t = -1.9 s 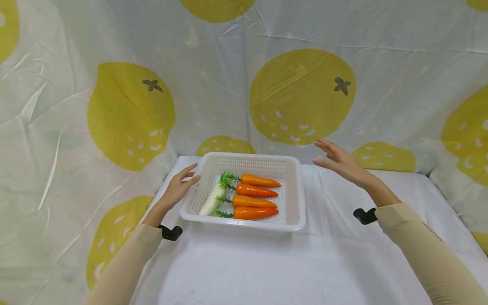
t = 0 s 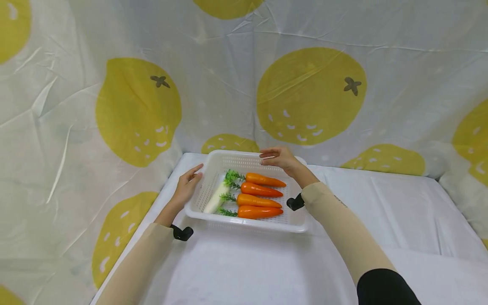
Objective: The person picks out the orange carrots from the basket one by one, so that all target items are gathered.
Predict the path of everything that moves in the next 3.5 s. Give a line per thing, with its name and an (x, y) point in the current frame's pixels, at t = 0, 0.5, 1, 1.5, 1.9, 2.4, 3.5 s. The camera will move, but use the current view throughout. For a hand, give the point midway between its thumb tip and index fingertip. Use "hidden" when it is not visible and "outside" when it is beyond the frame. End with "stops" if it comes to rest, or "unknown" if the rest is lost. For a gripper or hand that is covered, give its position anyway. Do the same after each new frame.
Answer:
orange carrot: (264, 180) (264, 180) (264, 180) (261, 182) (260, 182) (259, 183) (273, 167)
right hand: (256, 157) (251, 169) (249, 175) (248, 179) (249, 178) (247, 181) (260, 164)

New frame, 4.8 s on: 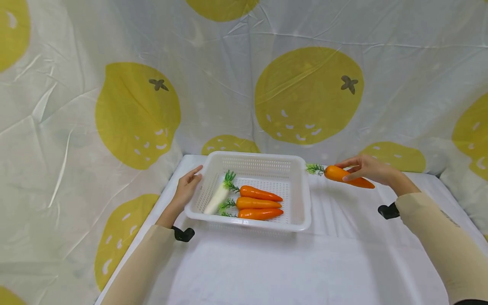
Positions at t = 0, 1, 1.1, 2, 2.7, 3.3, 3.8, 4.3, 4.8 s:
orange carrot: (347, 177) (349, 194) stops
right hand: (335, 173) (337, 189) (337, 189) (322, 157) (269, 153) (249, 168) (244, 178) (241, 188) (242, 192)

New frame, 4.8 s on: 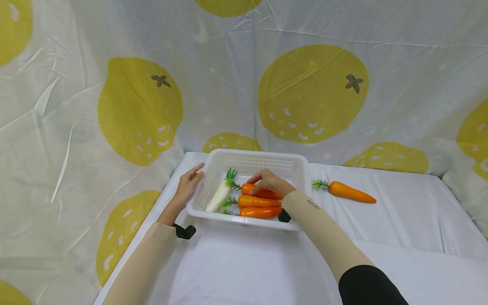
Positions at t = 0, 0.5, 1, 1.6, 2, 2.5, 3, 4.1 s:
dark orange carrot: (261, 191) (257, 186) (261, 180) (288, 176) (316, 180) (346, 190) (356, 200) (351, 209)
right hand: (244, 190) (240, 183) (241, 175) (269, 172) (296, 177) (326, 186) (339, 195) (334, 205)

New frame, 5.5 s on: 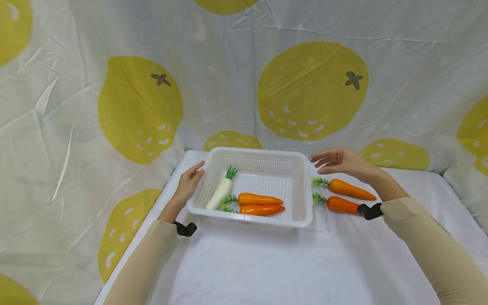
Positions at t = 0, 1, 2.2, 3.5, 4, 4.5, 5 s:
orange carrot: (258, 199) (258, 199) (258, 199) (257, 201) (252, 193) (265, 186) (297, 186)
right hand: (311, 166) (255, 166) (244, 190) (245, 200) (241, 192) (252, 185) (285, 185)

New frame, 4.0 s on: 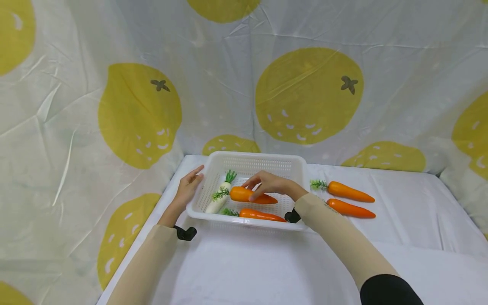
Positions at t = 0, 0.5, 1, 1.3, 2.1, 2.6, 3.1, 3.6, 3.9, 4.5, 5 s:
orange carrot: (252, 196) (264, 189) (296, 189) (321, 194) (355, 218) (355, 226) (355, 228) (343, 229) stops
right hand: (240, 195) (251, 189) (284, 188) (307, 193) (342, 216) (340, 223) (340, 225) (338, 209) (331, 189) (294, 163) (261, 159)

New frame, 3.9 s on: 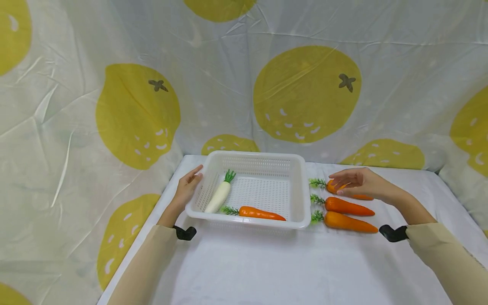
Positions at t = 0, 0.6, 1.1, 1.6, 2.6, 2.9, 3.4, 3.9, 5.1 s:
dark orange carrot: (260, 213) (260, 213) (260, 213) (260, 213) (260, 213) (260, 213) (260, 215) (260, 211) (266, 195)
right hand: (330, 187) (292, 161) (260, 158) (245, 170) (238, 204) (240, 208) (245, 214) (243, 212) (249, 195)

